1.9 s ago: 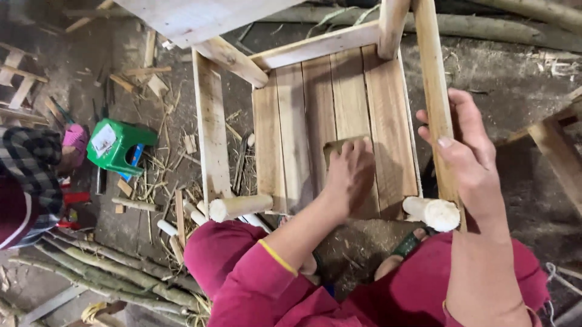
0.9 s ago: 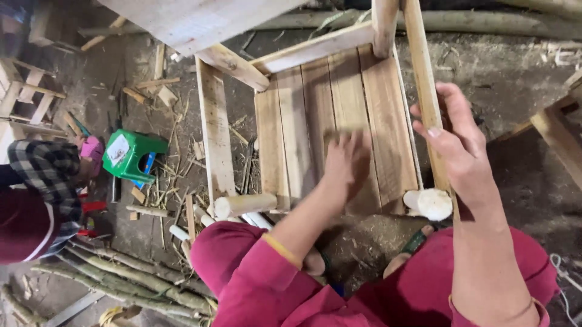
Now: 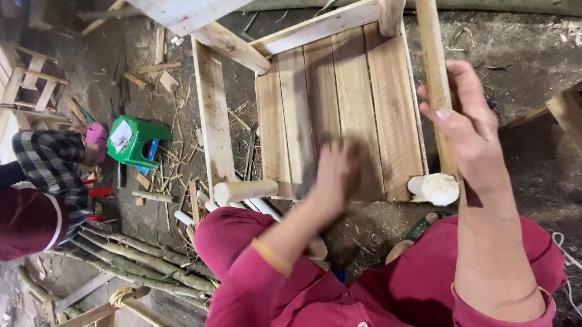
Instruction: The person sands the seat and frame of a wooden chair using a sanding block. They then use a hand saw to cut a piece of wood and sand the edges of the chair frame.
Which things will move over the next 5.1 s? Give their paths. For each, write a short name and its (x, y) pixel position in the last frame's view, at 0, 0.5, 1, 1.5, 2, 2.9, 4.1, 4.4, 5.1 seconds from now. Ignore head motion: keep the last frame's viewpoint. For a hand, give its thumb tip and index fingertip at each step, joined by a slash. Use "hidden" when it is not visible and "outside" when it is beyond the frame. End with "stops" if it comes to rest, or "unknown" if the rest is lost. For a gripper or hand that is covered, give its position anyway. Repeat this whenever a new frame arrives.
small wooden armchair with slatted seat: (329, 95) (327, 99) (327, 98) (327, 96) (324, 96) (328, 95) hidden hidden (303, 98)
brown sandpaper piece: (344, 149) (342, 190) (338, 191) (336, 204) (321, 110) (369, 208) (293, 190) (287, 161) (302, 223)
left hand: (349, 166)/(360, 145) (345, 210)/(361, 184) (351, 221)/(355, 183) (335, 228)/(356, 209) (311, 127)/(334, 112) (356, 234)/(382, 229) (301, 212)/(312, 195) (301, 168)/(303, 151) (295, 239)/(309, 230)

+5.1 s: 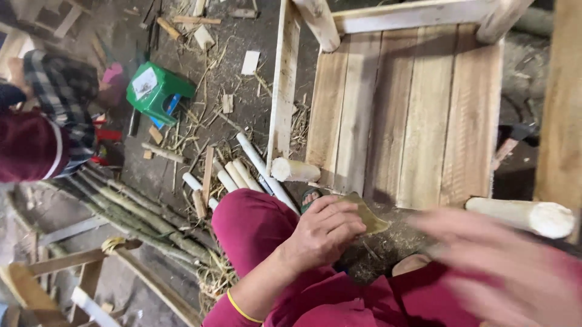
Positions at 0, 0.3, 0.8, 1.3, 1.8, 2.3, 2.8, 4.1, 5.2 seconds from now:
small wooden armchair with slatted seat: (400, 95) (400, 95) (402, 71) (381, 97) (394, 93) (397, 96) stops
brown sandpaper piece: (362, 216) (335, 205) (334, 151) (317, 144) (321, 132) (329, 127) (334, 123) (332, 136) hidden
left hand: (354, 231)/(366, 225) (316, 215)/(319, 211) (292, 154)/(305, 146) (281, 176)/(285, 168) (298, 163)/(298, 153) (306, 159)/(305, 147) (307, 160)/(308, 146) (304, 152)/(294, 117) (311, 100)/(316, 81)
right hand: (405, 280)/(380, 234) (360, 216)/(329, 199) (306, 175)/(307, 169) (315, 179)/(309, 161) (309, 172)/(312, 139) (335, 162)/(330, 159) (338, 156)/(328, 137) (340, 150)/(332, 145) (504, 161)/(483, 151)

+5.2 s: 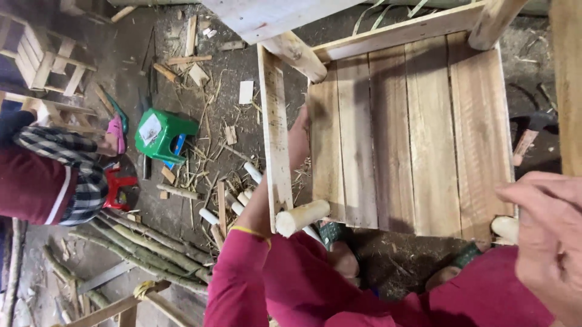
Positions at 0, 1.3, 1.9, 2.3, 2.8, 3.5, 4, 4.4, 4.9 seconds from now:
brown sandpaper piece: hidden (347, 249) (404, 227) (440, 223) (441, 195) (435, 201) (417, 61) (438, 162) (383, 150)
left hand: (309, 128)/(311, 108) (342, 256)/(345, 234) (398, 250)/(427, 231) (431, 251)/(464, 235) (458, 229)/(468, 205) (419, 211)/(456, 202) (425, 80)/(442, 63) (435, 210)/(470, 162) (381, 182)/(397, 147)
right hand: (531, 200)/(504, 188) (524, 200)/(500, 180) (527, 192)/(505, 174) (524, 195)/(503, 173) (529, 205)/(505, 178) (541, 196)/(517, 177) (548, 199)/(524, 182) (536, 201)/(511, 183) (534, 194)/(506, 178)

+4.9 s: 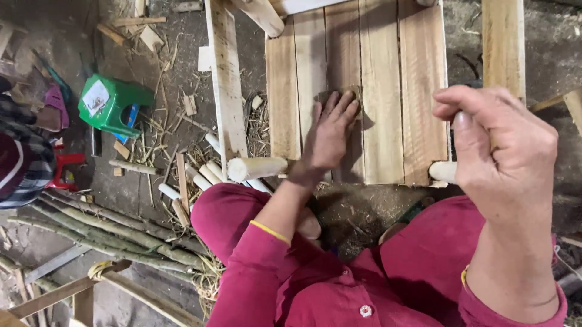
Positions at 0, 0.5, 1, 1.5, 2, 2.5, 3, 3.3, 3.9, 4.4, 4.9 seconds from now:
brown sandpaper piece: (341, 104) (331, 163) (376, 172) (408, 149) (391, 67) (389, 7) (388, 71) (373, 154) (326, 144) (327, 197) (372, 134)
left hand: (340, 137)/(354, 101) (340, 181)/(332, 160) (363, 194)/(393, 183) (401, 164)/(428, 151) (384, 82)/(412, 57) (398, 29)/outside (375, 86)/(414, 57) (368, 173)/(395, 155) (338, 161)/(339, 135) (312, 216)/(343, 183) (382, 157)/(394, 130)
right hand: (459, 110)/(438, 99) (449, 108)/(431, 100) (455, 109)/(437, 99) (456, 117)/(434, 104) (473, 117)/(450, 102) (472, 121)/(454, 108) (454, 120)/(436, 108) (457, 120)/(435, 107) (453, 119)/(432, 104) (457, 121)/(436, 105) (453, 122)/(431, 105)

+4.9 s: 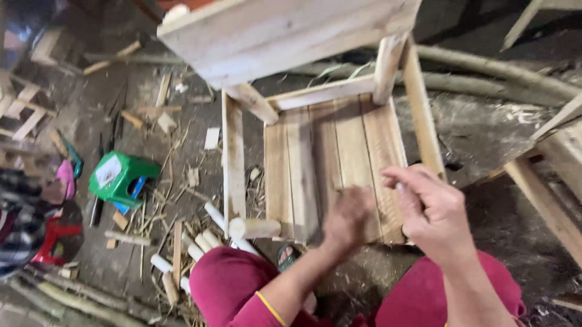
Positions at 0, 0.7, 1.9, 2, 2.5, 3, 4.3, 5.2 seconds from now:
brown sandpaper piece: (355, 200) outside (200, 45) (254, 34) (403, 14) hidden (168, 51) (222, 117)
left hand: (365, 219)/(372, 196) outside (212, 40)/(190, 33) (273, 15)/(260, 40) (381, 48)/(424, 29) (151, 98)/(158, 104) (161, 37)/(153, 29) (215, 108)/(242, 122)
right hand: (401, 186)/(384, 174) (394, 188)/(378, 171) (386, 194)/(372, 174) (385, 192)/(371, 171) (398, 188)/(383, 172) (384, 194)/(370, 171) (383, 199)/(370, 173) (388, 195)/(372, 173)

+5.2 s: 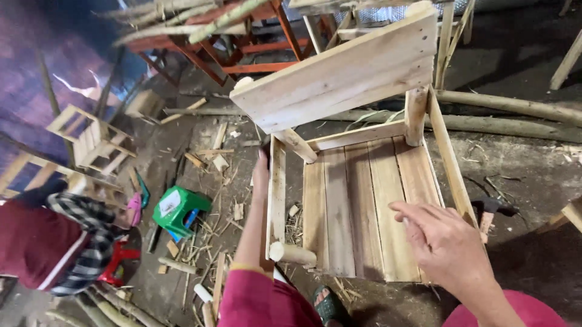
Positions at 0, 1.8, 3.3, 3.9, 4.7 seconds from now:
small wooden armchair with slatted seat: (359, 163) (359, 163) (308, 187) (312, 185) (313, 181)
brown sandpaper piece: (266, 156) (263, 259) (343, 299) (411, 176) (398, 182)
left hand: (261, 149)/(282, 161) (275, 262)/(276, 256) (331, 315)/(339, 303) (332, 269)/(354, 237) (324, 277)/(338, 249)

